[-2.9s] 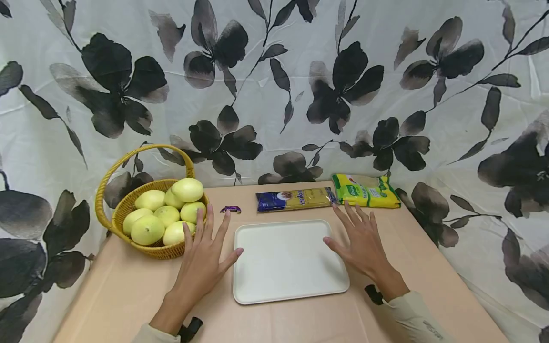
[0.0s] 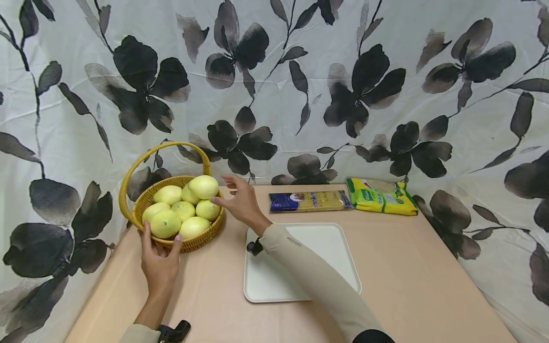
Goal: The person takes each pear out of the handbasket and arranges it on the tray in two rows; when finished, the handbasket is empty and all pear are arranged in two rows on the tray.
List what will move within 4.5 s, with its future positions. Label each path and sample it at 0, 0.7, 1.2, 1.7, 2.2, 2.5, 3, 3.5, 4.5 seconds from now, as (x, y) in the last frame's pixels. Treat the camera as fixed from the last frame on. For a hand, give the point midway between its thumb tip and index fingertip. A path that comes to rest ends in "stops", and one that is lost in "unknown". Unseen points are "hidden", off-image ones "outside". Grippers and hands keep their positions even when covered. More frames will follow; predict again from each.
pale yellow-green pear: (204, 187) (204, 187) (208, 187) (218, 189) (234, 205) (245, 218) (256, 231) (258, 231) (266, 232)
right hand: (213, 187) (198, 184) (203, 184) (214, 188) (230, 205) (242, 218) (252, 233) (255, 232) (241, 218)

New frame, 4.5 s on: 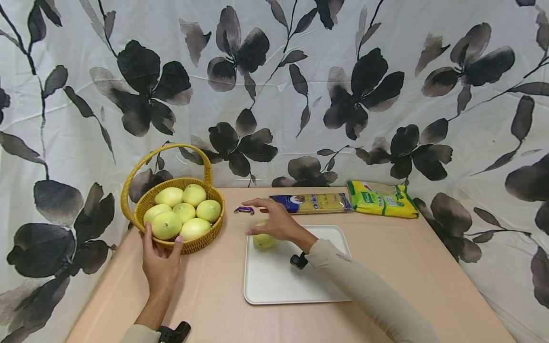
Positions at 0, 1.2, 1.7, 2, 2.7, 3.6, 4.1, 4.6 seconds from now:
pale yellow-green pear: (166, 225) (166, 225) (165, 225) (166, 225) (167, 226) (188, 215) (219, 212) (251, 212)
right hand: (241, 219) (172, 217) (158, 222) (157, 224) (159, 223) (184, 212) (216, 210) (250, 210)

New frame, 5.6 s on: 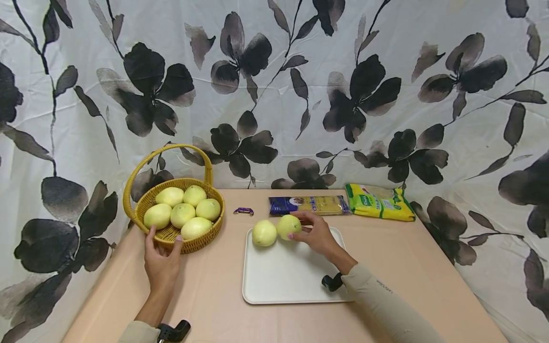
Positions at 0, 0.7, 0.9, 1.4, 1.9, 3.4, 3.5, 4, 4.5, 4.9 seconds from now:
right hand: (288, 226) (291, 223) (288, 231) (282, 232) (278, 231) (249, 205) (243, 203) (213, 202) (204, 203) (203, 206)

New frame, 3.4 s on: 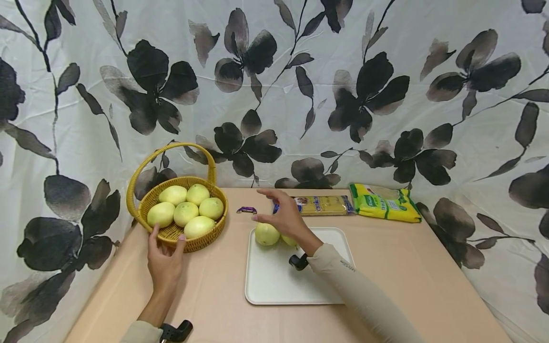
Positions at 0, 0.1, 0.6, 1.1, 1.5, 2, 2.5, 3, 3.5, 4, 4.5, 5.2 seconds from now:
pale yellow-green pear: (211, 209) (211, 209) (211, 209) (211, 209) (211, 209) (211, 209) (213, 200) (227, 194) (255, 194) (286, 198) (311, 209) (321, 228)
right hand: (253, 204) (246, 203) (217, 201) (207, 202) (206, 205) (206, 204) (208, 196) (223, 191) (254, 192) (287, 196) (313, 206) (320, 226)

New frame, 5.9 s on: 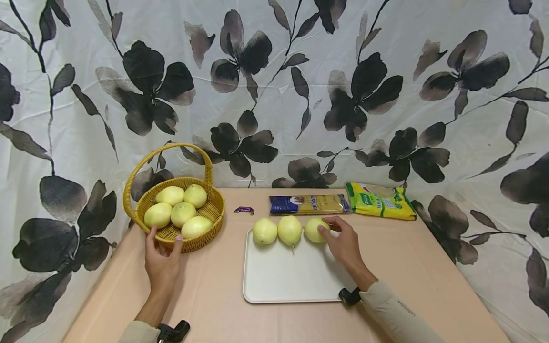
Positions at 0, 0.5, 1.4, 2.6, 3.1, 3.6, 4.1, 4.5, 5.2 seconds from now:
pale yellow-green pear: (317, 230) (313, 232) (306, 231) hidden (306, 231) stops
right hand: (320, 225) (315, 232) (309, 228) (265, 199) (224, 201) (199, 214) (189, 222) (188, 226) (188, 216)

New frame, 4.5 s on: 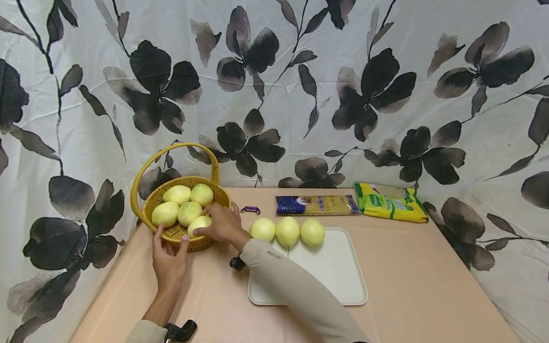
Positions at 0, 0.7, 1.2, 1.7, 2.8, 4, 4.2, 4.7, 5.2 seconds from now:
pale yellow-green pear: (201, 227) (200, 220) (209, 215) (229, 211) (292, 209) (342, 226) (342, 229) (339, 231) (338, 232)
right hand: (194, 225) (194, 216) (202, 210) (225, 206) (290, 205) (344, 224) (344, 227) stops

